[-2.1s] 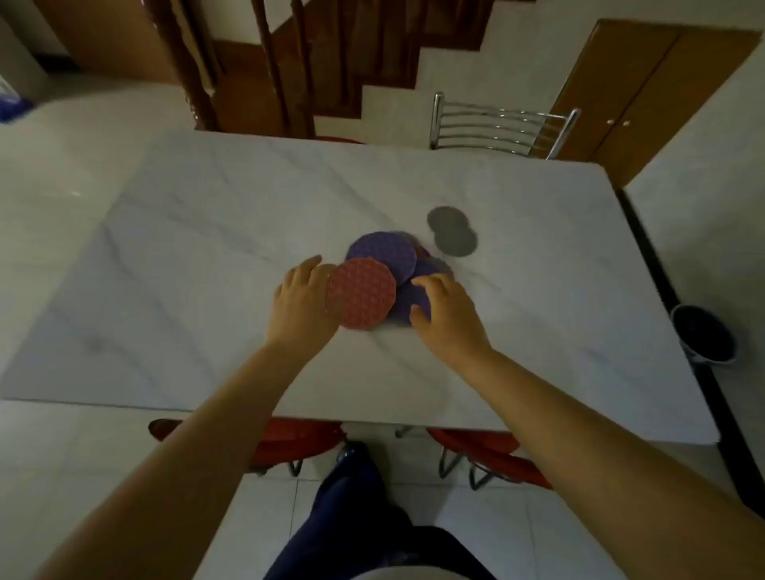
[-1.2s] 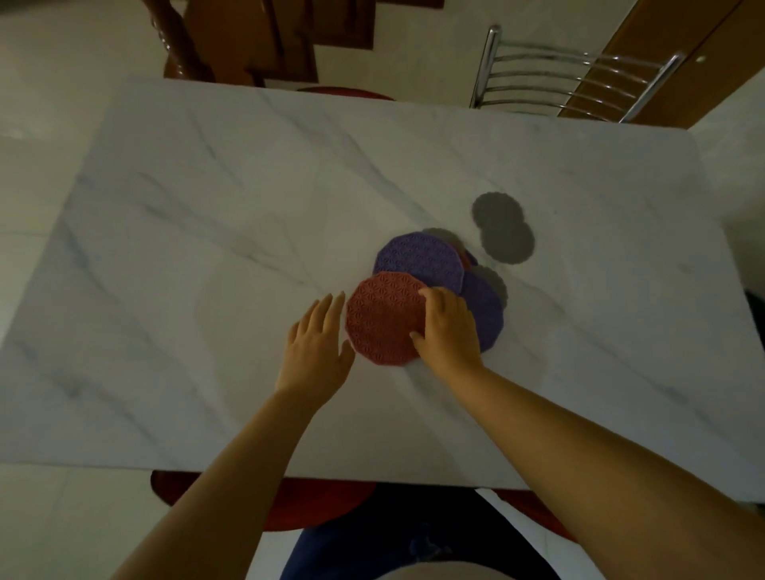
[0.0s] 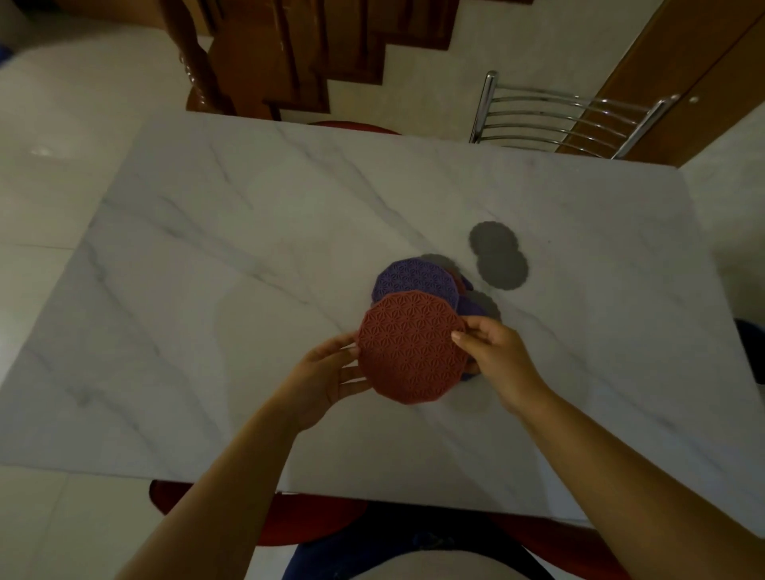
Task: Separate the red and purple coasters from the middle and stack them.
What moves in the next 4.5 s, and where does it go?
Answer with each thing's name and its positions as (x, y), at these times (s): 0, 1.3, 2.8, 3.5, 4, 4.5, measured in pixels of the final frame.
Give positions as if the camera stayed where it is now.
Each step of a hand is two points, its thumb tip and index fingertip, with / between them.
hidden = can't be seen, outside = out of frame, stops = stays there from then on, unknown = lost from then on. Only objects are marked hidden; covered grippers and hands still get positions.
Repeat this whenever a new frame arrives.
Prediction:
red patterned coaster: (412, 347) (375, 334) hidden hidden hidden hidden
purple patterned coaster: (415, 281) (437, 286) (374, 339) (382, 342) hidden hidden
purple patterned coaster: (470, 311) (470, 311) (453, 336) (477, 297) (423, 335) (419, 338)
left hand: (359, 352)/(370, 336) (329, 343)/(335, 328) (330, 353)/(332, 333) (339, 356)/(341, 336) (373, 353)/(379, 332) (366, 348)/(380, 329)
right hand: (453, 333)/(447, 325) (465, 278)/(470, 266) (456, 331)/(491, 299) (512, 284)/(507, 274) (463, 319)/(455, 304) (467, 322)/(470, 296)

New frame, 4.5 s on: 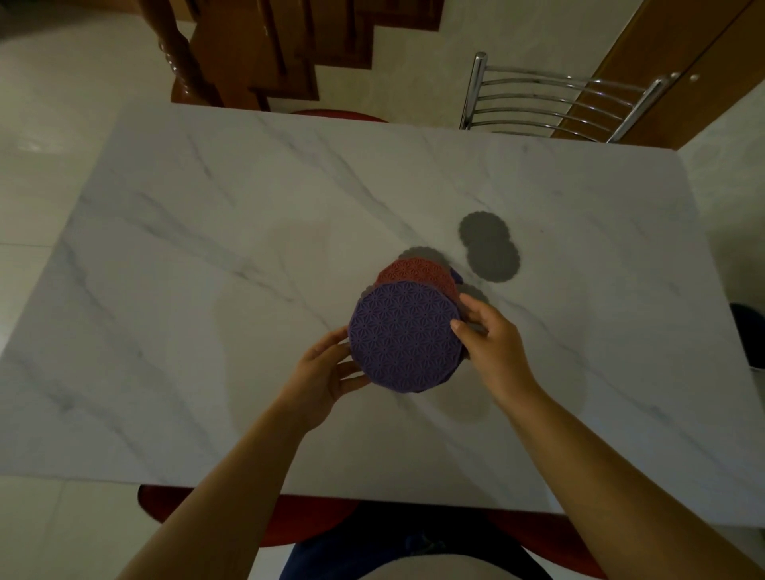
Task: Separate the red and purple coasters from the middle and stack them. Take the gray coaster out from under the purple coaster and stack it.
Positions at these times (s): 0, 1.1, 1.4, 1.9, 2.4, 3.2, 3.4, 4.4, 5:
purple patterned coaster: (405, 336) (364, 330) (363, 333) (364, 344) hidden hidden hidden hidden hidden
red patterned coaster: (417, 274) (417, 294) (418, 295) (413, 291) (402, 329) (376, 343) (350, 331) (356, 332) (344, 319)
small gray scalloped coaster: (475, 293) (475, 293) (475, 293) (475, 293) (475, 293) (475, 293) (463, 309) (503, 293) (519, 287)
left hand: (351, 347)/(365, 328) (320, 343)/(327, 325) (318, 348)/(326, 328) (334, 343)/(342, 323) (348, 343)/(360, 325) (329, 363)/(339, 340) (306, 356)/(312, 334) (313, 357)/(320, 335) (301, 346)/(308, 324)
right hand: (454, 320)/(458, 292) (423, 307)/(454, 288) (435, 295)/(451, 285) (453, 280)/(455, 270) (440, 323)/(444, 307) (438, 326)/(437, 305) (467, 311)/(485, 283) (493, 275)/(502, 258) (424, 260)/(446, 239)

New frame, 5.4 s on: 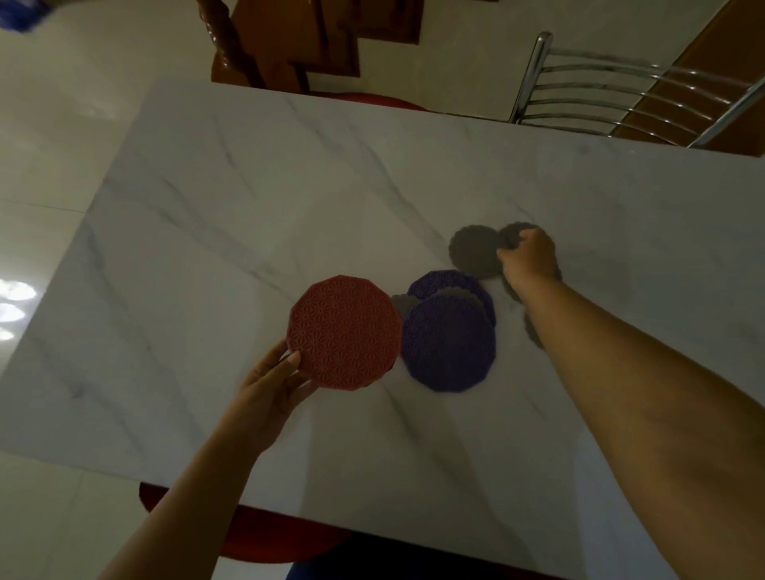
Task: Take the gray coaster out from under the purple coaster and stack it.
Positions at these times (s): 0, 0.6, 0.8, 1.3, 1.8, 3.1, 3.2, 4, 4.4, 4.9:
red patterned coaster: (344, 332) (358, 341) (360, 346) (384, 363) (362, 350) hidden hidden hidden hidden hidden
purple patterned coaster: (448, 343) (451, 356) (450, 375) (461, 415) (399, 465) (345, 356) (340, 351) (331, 342) (318, 355) (320, 349)
purple patterned coaster: (449, 282) (449, 282) (449, 282) (449, 282) (449, 282) (449, 282) (449, 282) (449, 282) (449, 282) (437, 323)
small gray scalloped coaster: (455, 292) (455, 292) (455, 292) hidden hidden (452, 317) (453, 318) (490, 381) stops
small gray scalloped coaster: (405, 305) (405, 305) (405, 305) (405, 305) (405, 305) (405, 305) (405, 305) (405, 305) (394, 329) (374, 343)
left hand: (298, 359)/(308, 333) (310, 364)/(320, 340) (311, 370)/(322, 346) (343, 381)/(351, 353) (360, 382)/(375, 353) (296, 374)/(305, 347) (293, 373)/(302, 347) (289, 365)/(297, 336) (278, 379)/(286, 351) (280, 376)/(287, 347)
right hand: (502, 245)/(520, 232) (451, 342)/(484, 302) (463, 333)/(481, 312) (530, 316)/(533, 300) (474, 347)/(480, 330) (454, 325)/(471, 286) (454, 328)/(473, 291) (445, 337)/(456, 307) (400, 347)/(415, 309) (459, 322)/(491, 293)

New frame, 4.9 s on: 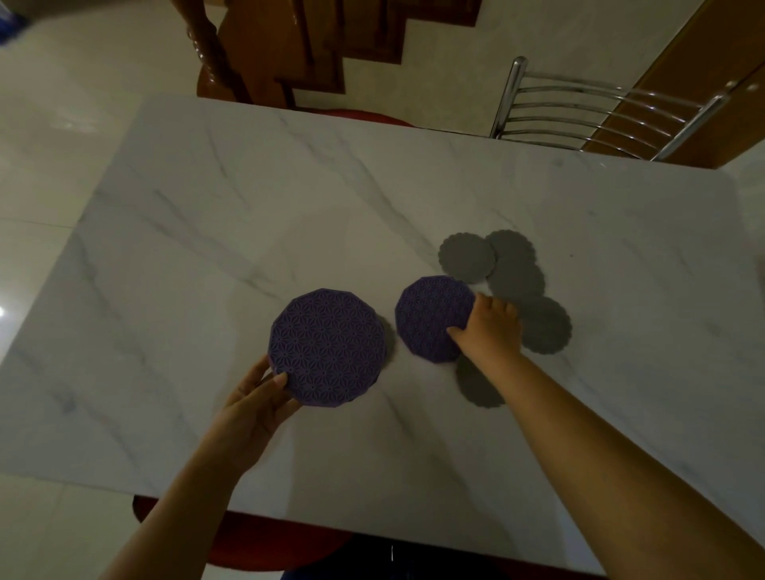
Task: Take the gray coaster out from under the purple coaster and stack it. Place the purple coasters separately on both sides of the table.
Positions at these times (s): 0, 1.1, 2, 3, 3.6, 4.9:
purple patterned coaster: (327, 347) (358, 338) hidden hidden (708, 532) (656, 409)
purple patterned coaster: (438, 318) (439, 304) (447, 430) outside outside (719, 338)
left hand: (281, 381)/(287, 352) (321, 366)/(327, 337) (375, 416)/(393, 387) (709, 562)/(698, 510) (720, 528)/(712, 485) (695, 471)/(660, 430)
right hand: (450, 324)/(480, 296) (494, 285)/(486, 282) (502, 391)/(501, 378) outside outside outside/(761, 341)

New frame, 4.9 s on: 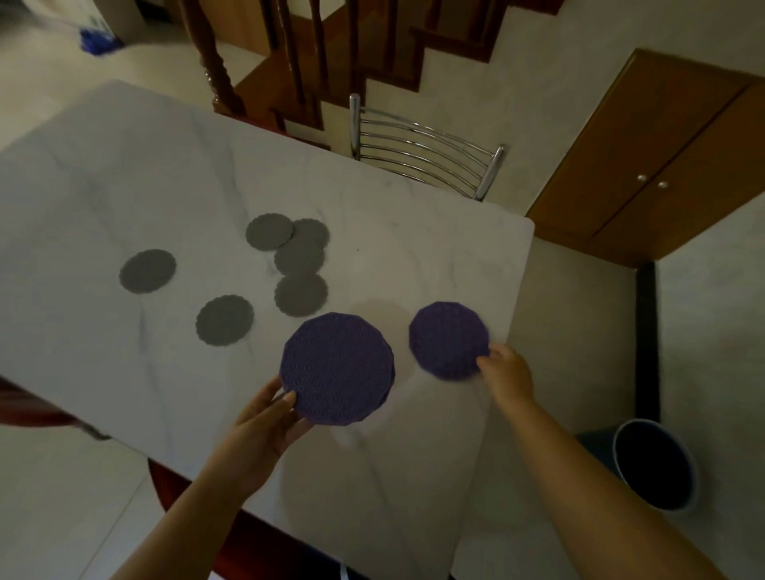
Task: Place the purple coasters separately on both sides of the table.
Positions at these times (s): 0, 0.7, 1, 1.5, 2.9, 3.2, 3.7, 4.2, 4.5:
red patterned coaster: hidden hidden (154, 366) (130, 368) (106, 351) (21, 302) outside (33, 291) (50, 305)
purple patterned coaster: (337, 368) (254, 395) (204, 403) (286, 444) (287, 428) stops
left hand: (292, 396)/(302, 369) (187, 408)/(215, 381) (116, 406)/(153, 384) (55, 393)/(72, 377) (34, 369)/(70, 346) outside outside outside outside
right hand: (480, 361)/(482, 351) (276, 393)/(292, 383) (228, 407)/(237, 405) (301, 459)/(314, 451) (112, 356)/(165, 322) (11, 302)/(54, 283) outside (40, 298)/(51, 298) (55, 307)/(80, 313)

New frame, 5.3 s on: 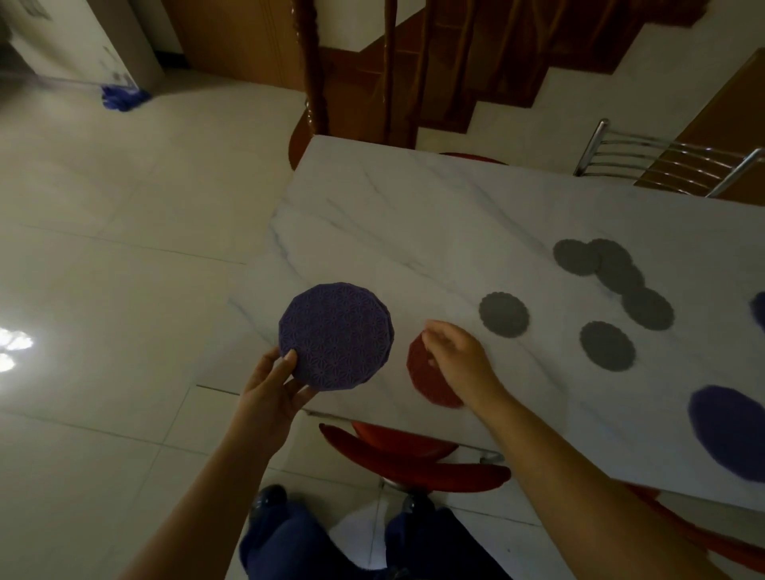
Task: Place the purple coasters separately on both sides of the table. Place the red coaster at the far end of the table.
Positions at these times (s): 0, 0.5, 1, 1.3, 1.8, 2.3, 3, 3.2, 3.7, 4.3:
purple patterned coaster: hidden hidden hidden hidden hidden (336, 132) (345, 138) (346, 139) (348, 128) (386, 84)
purple patterned coaster: (335, 336) (190, 291) (188, 214) (227, 180) (310, 166) (315, 168) (314, 237) (312, 236) (311, 226) (311, 226)
left hand: (292, 355)/(300, 344) (121, 294)/(138, 284) (137, 208)/(143, 201) (185, 162)/(193, 160) (287, 133)/(299, 137) (328, 115)/(339, 118) (335, 120)/(348, 124) (336, 122)/(348, 124) (337, 112)/(350, 116) (384, 65)/(400, 79)
right hand: (424, 331)/(422, 320) (201, 277)/(224, 256) (191, 195)/(210, 185) (231, 156)/(249, 163) (311, 156)/(320, 158) (298, 172)/(303, 180) (297, 243)/(293, 247) (294, 243)/(282, 245) (319, 216)/(320, 227) (388, 86)/(404, 103)

